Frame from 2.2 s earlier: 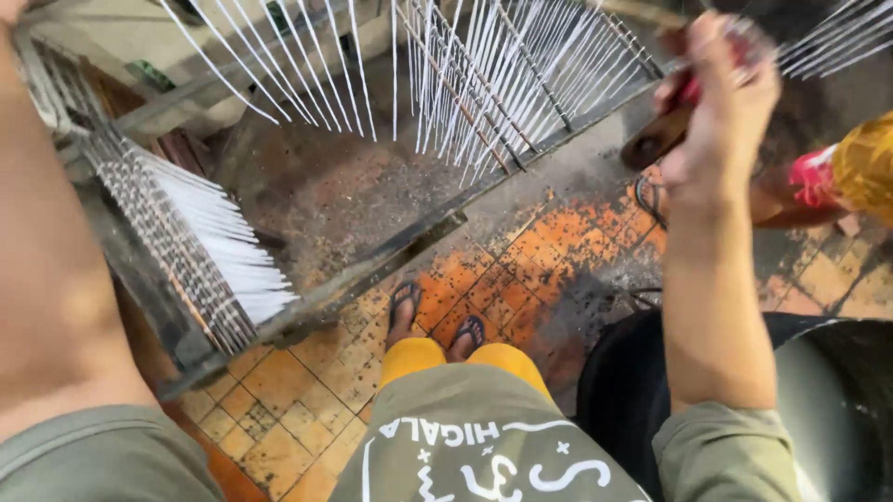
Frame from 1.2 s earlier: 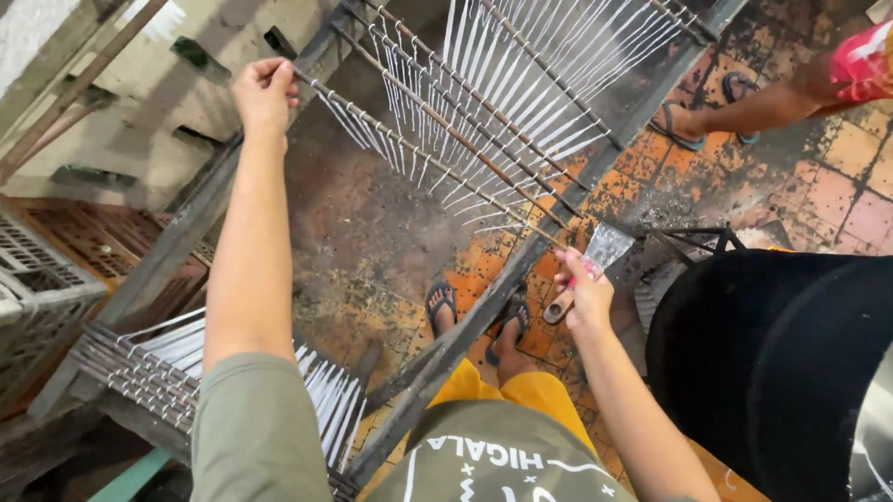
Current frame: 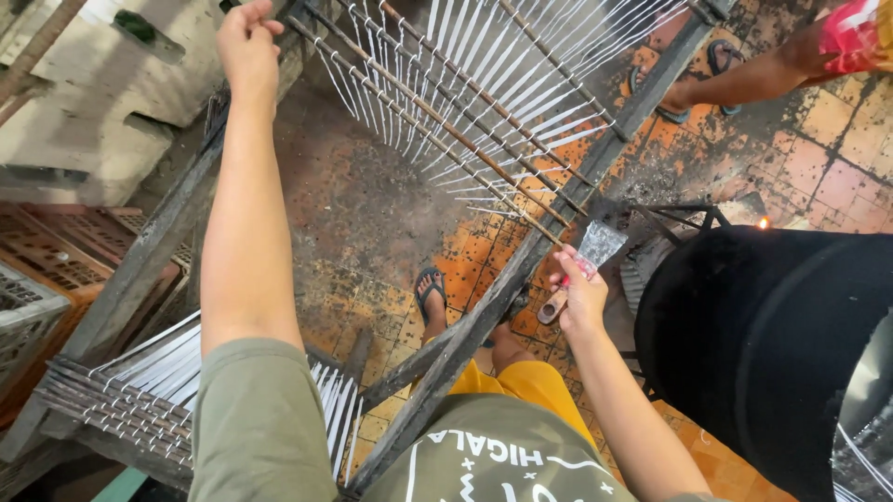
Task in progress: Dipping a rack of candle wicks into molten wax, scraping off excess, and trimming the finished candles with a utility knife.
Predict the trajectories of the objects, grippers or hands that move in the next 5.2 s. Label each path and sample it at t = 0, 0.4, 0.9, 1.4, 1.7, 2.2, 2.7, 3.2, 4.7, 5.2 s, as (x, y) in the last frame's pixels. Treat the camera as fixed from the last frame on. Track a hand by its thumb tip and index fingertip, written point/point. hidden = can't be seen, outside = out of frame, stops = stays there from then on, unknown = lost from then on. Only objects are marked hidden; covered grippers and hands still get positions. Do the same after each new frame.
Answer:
red-handled metal scraper: (583, 269) (607, 315) (671, 405) outside outside outside outside outside outside (865, 475)
left hand: (257, 30)/(269, 7) (290, 164)/(285, 141) (570, 310)/(573, 306) (814, 497)/(820, 493) outside outside outside outside outside unknown
right hand: (562, 256)/(564, 247) (595, 304)/(601, 302) (678, 397)/(670, 392) outside outside outside outside outside outside (862, 477)/(865, 455)

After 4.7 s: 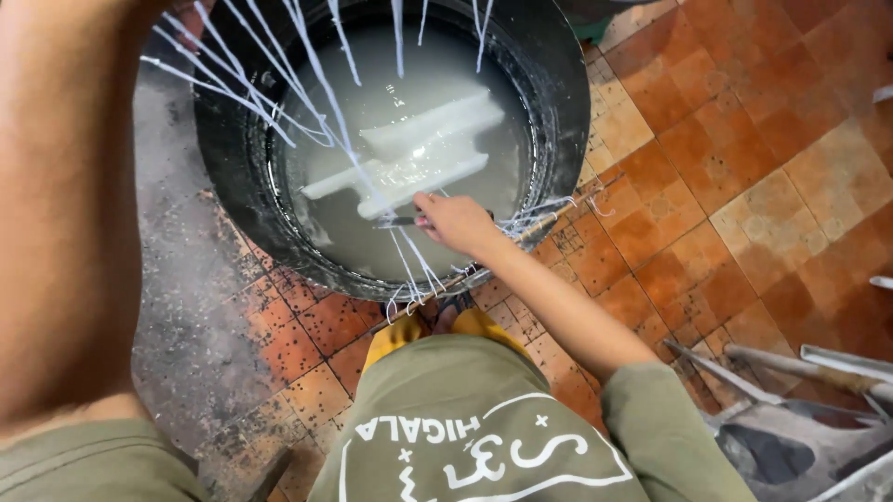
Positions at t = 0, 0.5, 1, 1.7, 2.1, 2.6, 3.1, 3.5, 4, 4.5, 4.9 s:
red-handled metal scraper: (416, 220) (462, 211) (510, 196) (557, 219) (515, 209) (493, 207) (488, 208) (484, 210) stops
wooden rod with candle wicks: (279, 21) outside outside (357, 75) (361, 61) (370, 79) (374, 79) (371, 73) (385, 90) stops
right hand: (423, 226)/(423, 213) (458, 217)/(445, 197) (513, 215)/(511, 201) (546, 239)/(555, 220) (505, 230)/(516, 214) (487, 224)/(494, 209) (482, 226)/(488, 212) (478, 230)/(484, 216) stops

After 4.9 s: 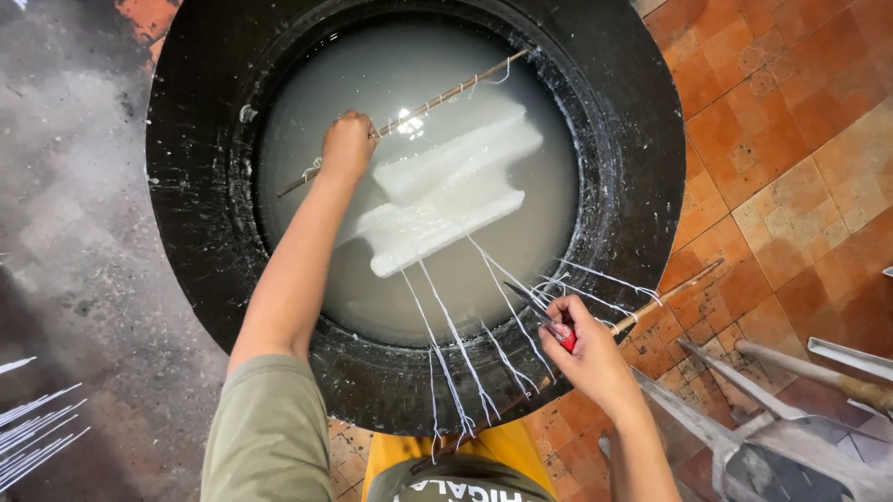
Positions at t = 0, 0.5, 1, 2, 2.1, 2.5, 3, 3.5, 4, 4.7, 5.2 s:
red-handled metal scraper: (548, 322) (536, 322) (534, 323) (706, 131) (695, 80) (786, 94) (748, 161) (771, 190) (816, 224) (825, 224) (852, 224)
wooden rod with candle wicks: (400, 121) (406, 121) (396, 124) (346, 101) (314, 150) (347, 227) (345, 259) (371, 271) (406, 302) (413, 301) (388, 352)
left hand: (371, 140)/(366, 138) (371, 140)/(372, 141) (368, 141)/(364, 139) (307, 129)/(289, 117) (292, 161)/(275, 147) (287, 269)/(273, 270) (294, 285)/(285, 297) (457, 287)/(432, 271) (359, 316)/(370, 316) (416, 318)/(407, 306) (213, 464)/(197, 426)
right hand: (540, 345)/(548, 327) (530, 334)/(537, 325) (527, 345)/(535, 327) (675, 151)/(673, 118) (679, 108)/(682, 63) (790, 119)/(790, 113) (728, 194)/(739, 176) (722, 231)/(736, 220) (751, 259)/(766, 248) (760, 264)/(774, 250) (775, 268)/(783, 247)

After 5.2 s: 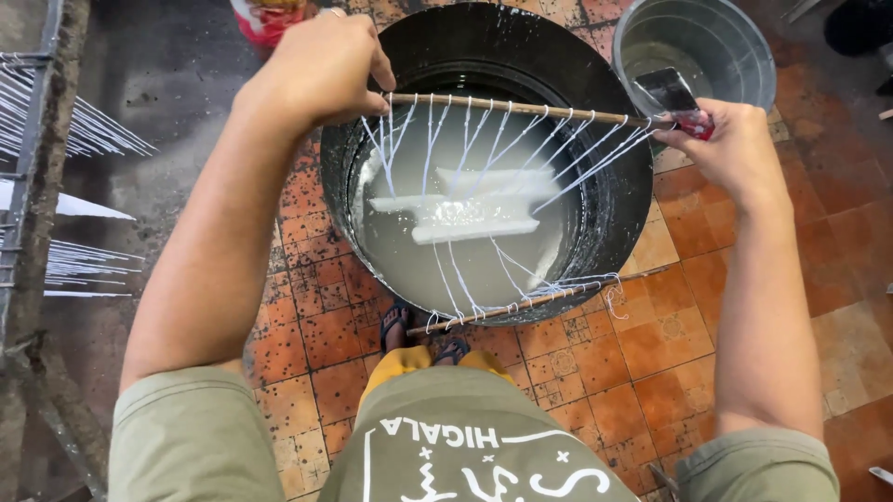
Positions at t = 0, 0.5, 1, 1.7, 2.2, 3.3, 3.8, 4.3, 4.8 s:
red-handled metal scraper: (684, 109) (692, 111) (714, 115) (655, 181) (569, 196) (510, 138) (487, 197) (521, 100) (477, 187)
wooden rod with candle wicks: (474, 102) (482, 101) (516, 110) (545, 94) (529, 50) (525, 24) outside (530, 14) (541, 15)
left hand: (384, 115)/(388, 94) (391, 108)/(397, 87) (360, 98)/(369, 108) (351, 90)/(358, 109) (322, 64)/(331, 77) (335, 53)/(348, 69) (325, 30)/(339, 52) (338, 54)/(351, 71) (348, 50)/(360, 78)
right hand: (656, 135)/(659, 125) (666, 140)/(670, 124) (686, 141)/(689, 128) (644, 188)/(650, 188) (569, 212)/(573, 211) (509, 153)/(517, 148) (493, 209)/(499, 203) (521, 124)/(527, 127) (481, 204)/(490, 199)

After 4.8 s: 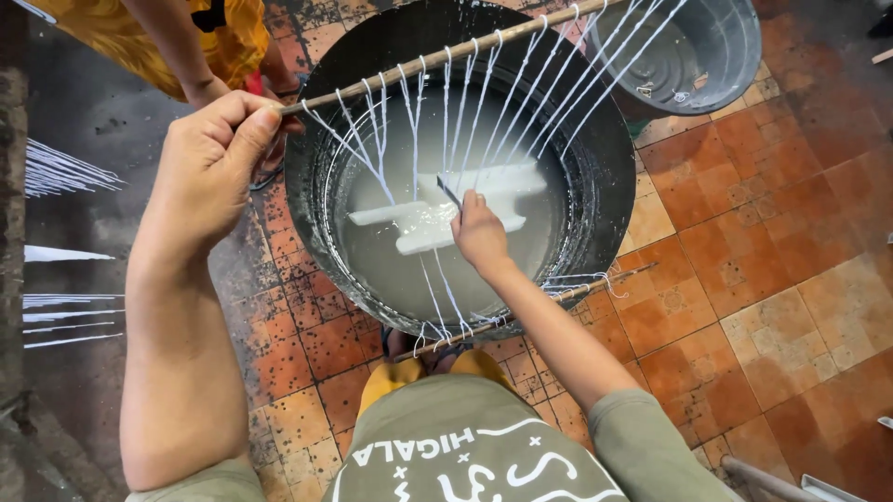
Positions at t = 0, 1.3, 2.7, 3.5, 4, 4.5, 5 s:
red-handled metal scraper: (453, 199) (441, 218) (429, 236) (421, 233) (453, 238) (435, 216) (445, 255)
wooden rod with candle wicks: (481, 43) (499, 49) (502, 66) (541, 81) (554, 75) (540, 74) (533, 70)
left hand: (274, 107)/(294, 133) (298, 119)/(322, 139) (327, 132)/(342, 151) (354, 148)/(370, 163) (369, 140)/(384, 157) (363, 140)/(379, 158) (355, 138)/(372, 156)
right hand: (460, 216)/(467, 211) (456, 237)/(454, 226) (439, 251)/(443, 242) (431, 251)/(436, 251) (462, 254)/(464, 271) (442, 232)/(450, 234) (458, 270)/(457, 274)

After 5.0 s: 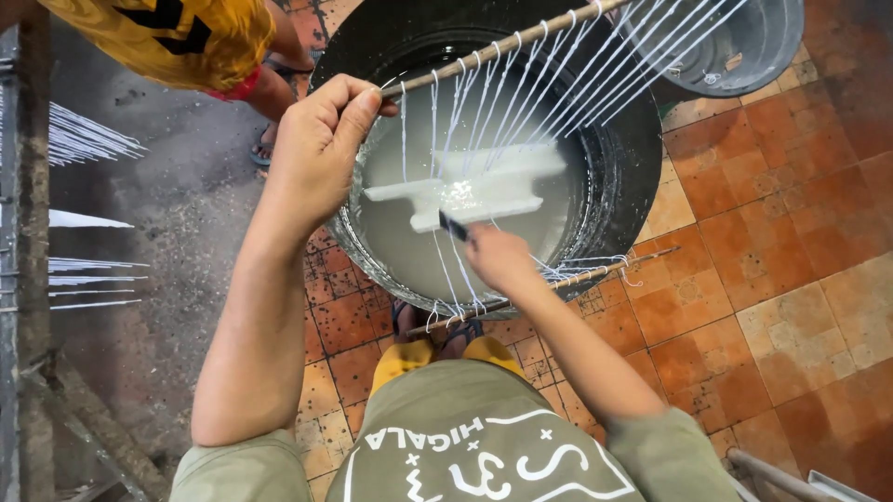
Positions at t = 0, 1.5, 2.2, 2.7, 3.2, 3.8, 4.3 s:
red-handled metal scraper: (459, 230) (518, 167) (566, 125) (510, 187) (520, 204) (581, 180) (635, 164)
wooden rod with candle wicks: (565, 21) (563, 36) (565, 51) (595, 66) (595, 83) (586, 86) (581, 87)
left hand: (374, 92)/(390, 114) (362, 102)/(379, 124) (368, 114)/(387, 135) (372, 124)/(393, 139) (367, 136)/(387, 148) (354, 148)/(372, 161) (353, 143)/(374, 156)
right hand: (472, 245)/(470, 250) (497, 203)/(501, 193) (515, 127)/(524, 96) (472, 185)/(477, 180) (486, 198)/(499, 196) (548, 162)/(553, 170) (593, 135)/(604, 135)

